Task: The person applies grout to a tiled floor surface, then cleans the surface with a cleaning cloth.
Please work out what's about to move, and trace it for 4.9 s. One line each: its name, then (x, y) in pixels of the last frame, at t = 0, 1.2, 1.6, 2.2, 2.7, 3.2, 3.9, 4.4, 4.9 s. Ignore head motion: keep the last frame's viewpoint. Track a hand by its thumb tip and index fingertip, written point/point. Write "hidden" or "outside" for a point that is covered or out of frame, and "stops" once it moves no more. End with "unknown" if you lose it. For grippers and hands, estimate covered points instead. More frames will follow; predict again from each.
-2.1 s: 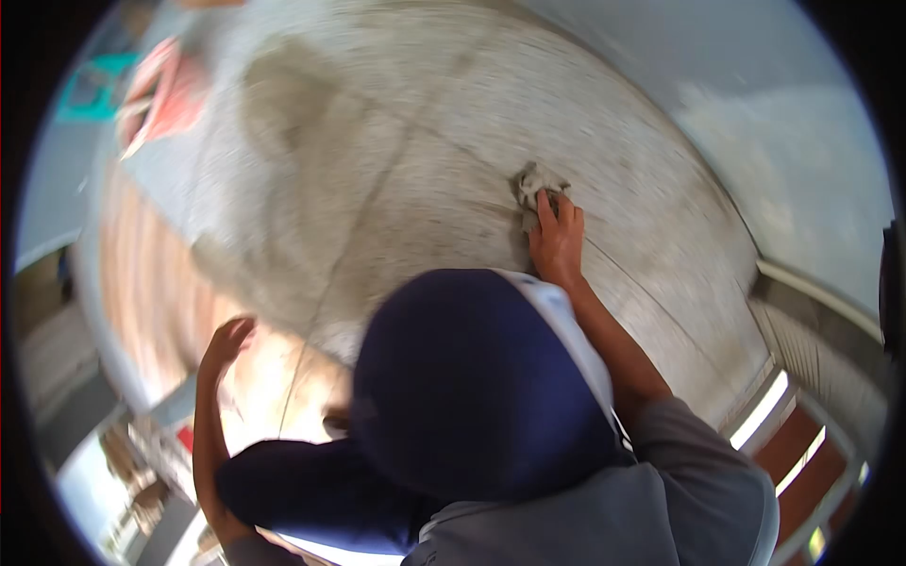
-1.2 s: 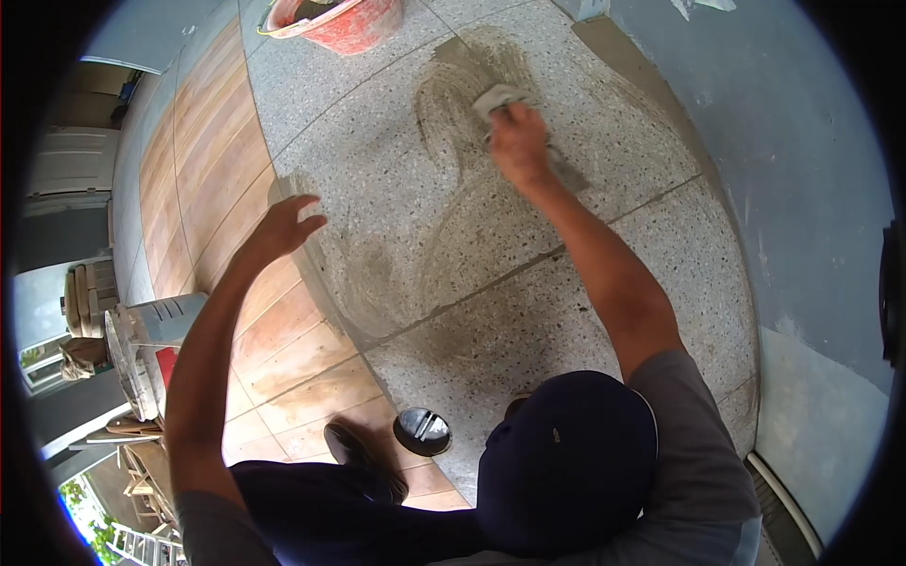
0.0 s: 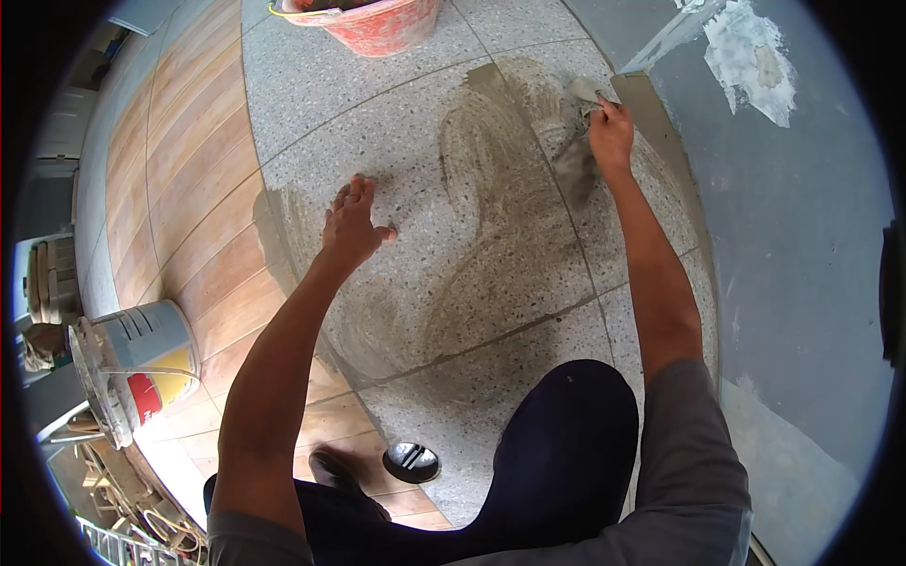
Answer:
dirty gray cleaning cloth: (585, 108) (493, 58) (465, 133) (499, 129) (501, 55) (476, 101) (459, 225) (376, 153) (467, 85)
right hand: (592, 111)/(591, 99) (491, 74)/(488, 65) (482, 131)/(469, 124) (514, 135)/(494, 125) (508, 66)/(501, 51) (497, 96)/(477, 91) (475, 208)/(454, 211) (409, 154)/(382, 146) (478, 100)/(466, 87)

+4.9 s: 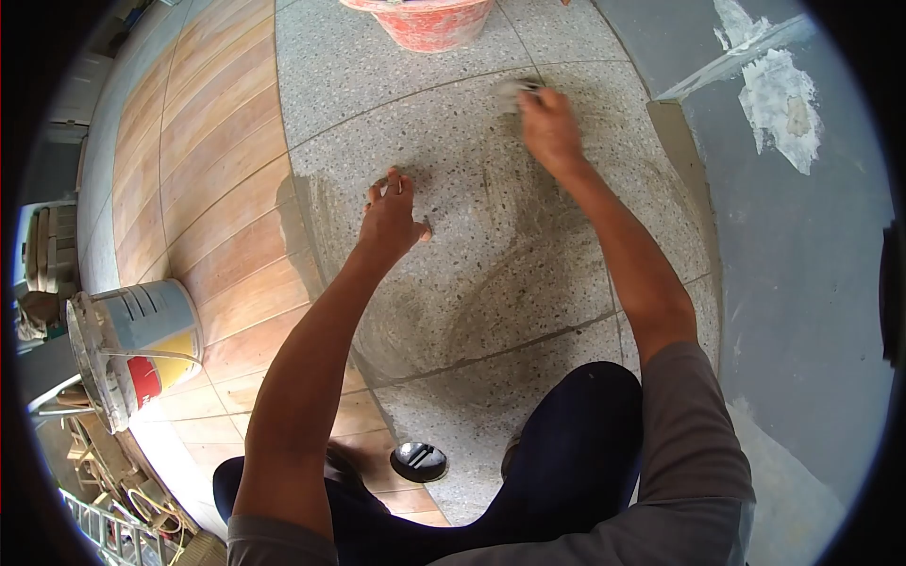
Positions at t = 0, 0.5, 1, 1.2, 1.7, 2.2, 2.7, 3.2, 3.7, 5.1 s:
dirty gray cleaning cloth: (517, 95) (575, 108) (560, 83) (523, 132) (509, 96) (441, 356) (572, 133) (594, 83) (608, 79) (648, 158)
right hand: (526, 112)/(515, 96) (583, 118)/(583, 103) (557, 100)/(568, 87) (525, 153)/(534, 140) (507, 120)/(516, 102) (465, 391)/(454, 359) (584, 152)/(582, 131) (608, 92)/(605, 72) (620, 99)/(609, 80) (648, 143)/(659, 130)

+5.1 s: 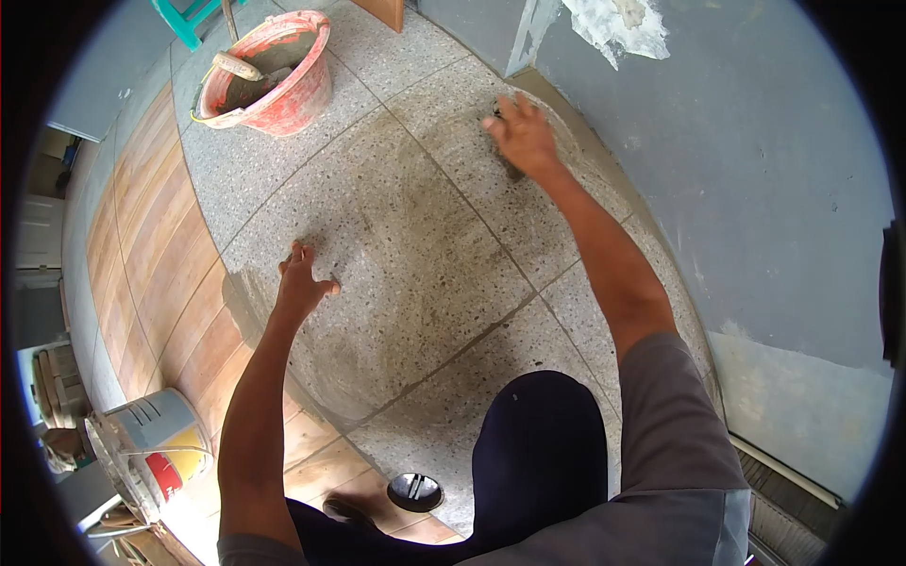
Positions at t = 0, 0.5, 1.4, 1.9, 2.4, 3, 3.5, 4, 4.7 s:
dirty gray cleaning cloth: (505, 134) (556, 116) (493, 105) (524, 77) (565, 106) (629, 197) (546, 213) (525, 127) (530, 94)
right hand: (497, 121)/(507, 104) (548, 128)/(557, 113) (491, 122)/(497, 98) (520, 94)/(529, 84) (564, 122)/(570, 116) (625, 219)/(631, 212) (575, 229)/(582, 204) (521, 130)/(532, 113) (518, 110)/(526, 93)

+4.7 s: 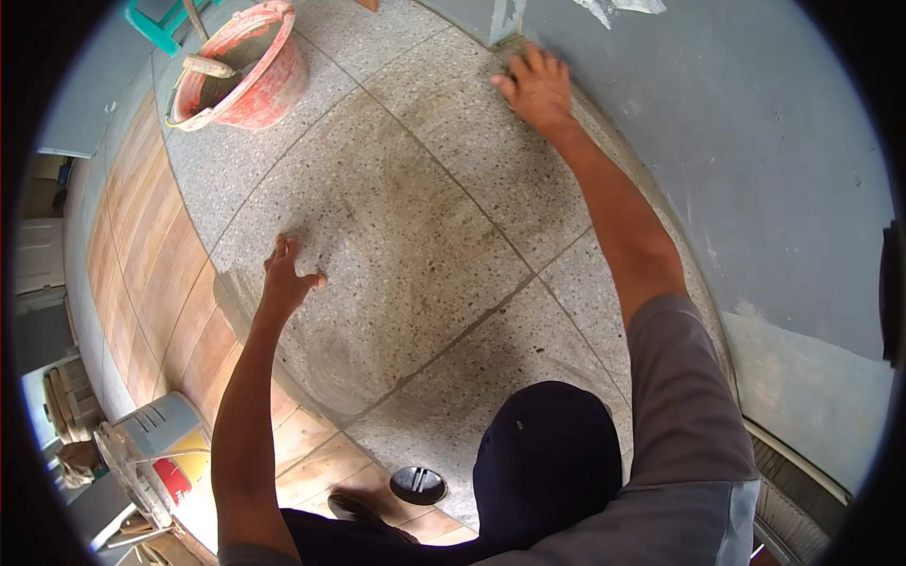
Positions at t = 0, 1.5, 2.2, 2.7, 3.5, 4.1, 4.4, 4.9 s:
dirty gray cleaning cloth: (515, 59) (658, 269) (538, 158) (482, 56) (493, 52) (535, 67) (574, 106) (659, 218)
right hand: (502, 77)/(510, 59) (675, 253)/(666, 246) (552, 171)/(545, 146) (500, 65)/(488, 51) (509, 63)/(500, 51) (543, 77)/(549, 72) (583, 121)/(589, 111) (663, 234)/(669, 222)

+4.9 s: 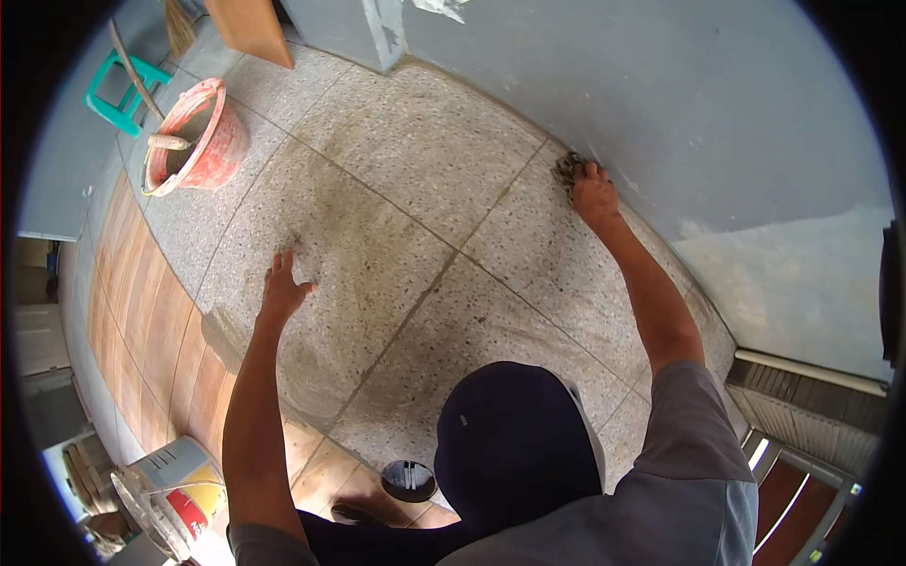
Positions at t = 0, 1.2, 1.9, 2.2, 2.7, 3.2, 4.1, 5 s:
dirty gray cleaning cloth: (571, 171) (472, 117) (615, 205) (686, 283) (675, 291) (294, 295) (199, 311) (214, 327)
left hand: (313, 290)/(286, 248) (254, 460)/(229, 431) (274, 430)/(264, 416) (280, 424)/(270, 408) (285, 450)/(268, 425) outside/(343, 520) outside/(275, 555) outside/(289, 558)
right hand: (579, 185)/(582, 172) (484, 139)/(469, 117) (629, 234)/(627, 210) (691, 301)/(691, 286) (679, 304)/(681, 285) (298, 299)/(283, 273) (212, 319)/(204, 310) (208, 320)/(205, 311)

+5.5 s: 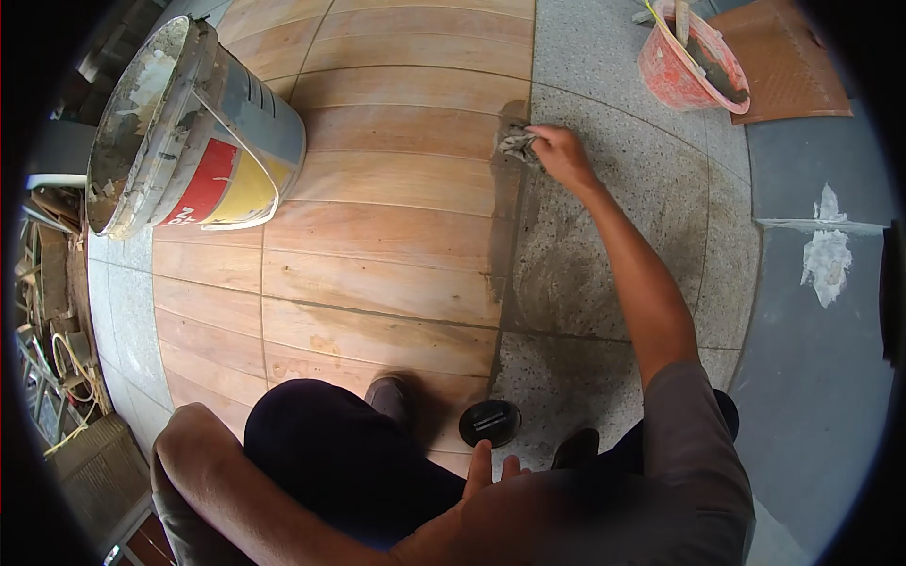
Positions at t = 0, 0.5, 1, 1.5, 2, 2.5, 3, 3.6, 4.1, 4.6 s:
dirty gray cleaning cloth: (517, 143) (495, 99) (515, 84) (532, 242) (543, 141) (593, 161) (492, 269) (470, 209) (582, 293) (552, 350)
left hand: (521, 541)/(538, 497) (520, 547)/(543, 495) (530, 536)/(546, 493) (532, 543)/(542, 498) (537, 546)/(547, 501) (532, 549)/(537, 509) (561, 543)/(568, 499) (587, 544)/(588, 513) (593, 559)/(598, 530) (610, 532)/(611, 501)
right hand: (534, 137)/(529, 121) (510, 110)/(499, 98) (522, 89)/(515, 80) (542, 234)/(528, 225) (531, 172)/(535, 151) (595, 148)/(595, 150) (508, 294)/(498, 282) (480, 229)/(473, 221) (587, 283)/(580, 274) (551, 337)/(541, 331)

